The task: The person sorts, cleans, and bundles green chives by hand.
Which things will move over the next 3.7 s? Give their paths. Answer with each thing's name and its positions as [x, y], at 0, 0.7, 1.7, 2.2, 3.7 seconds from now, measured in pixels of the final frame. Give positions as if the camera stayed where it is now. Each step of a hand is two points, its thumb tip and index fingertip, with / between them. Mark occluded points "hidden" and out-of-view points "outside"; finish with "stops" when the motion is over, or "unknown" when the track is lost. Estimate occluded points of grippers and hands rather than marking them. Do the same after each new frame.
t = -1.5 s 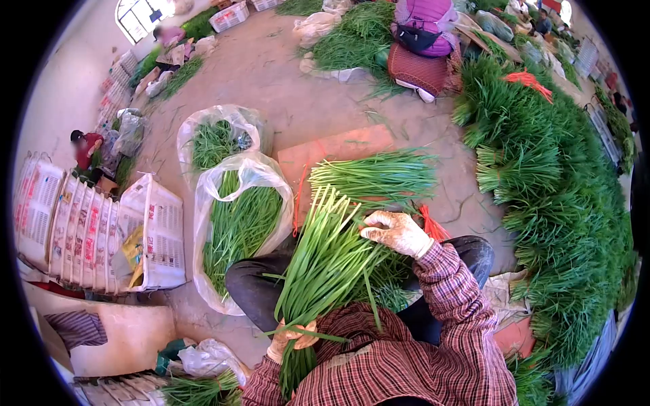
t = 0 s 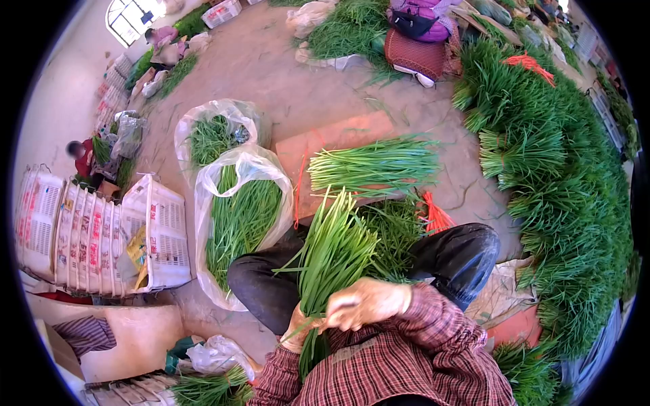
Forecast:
bunch of green chives: [329, 262] [344, 239] [318, 261] [322, 267] [338, 282]
left hand: [331, 322]/[334, 306] [356, 314]/[335, 285] [287, 261]/[299, 238] [311, 269]/[312, 243] [327, 275]/[333, 248]
right hand: [337, 319]/[334, 321] [341, 256]/[331, 246] [337, 255]/[333, 250] [345, 264]/[332, 264] [319, 264]/[310, 235]

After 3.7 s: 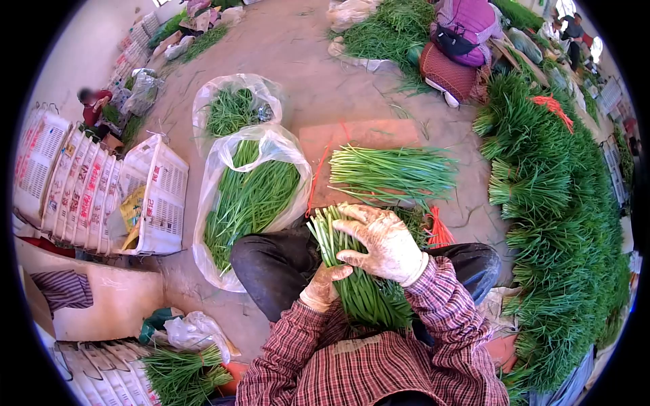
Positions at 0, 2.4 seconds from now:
left hand: [346, 268]/[353, 242] [397, 227]/[401, 223]
right hand: [345, 256]/[343, 225] [372, 248]/[366, 241]

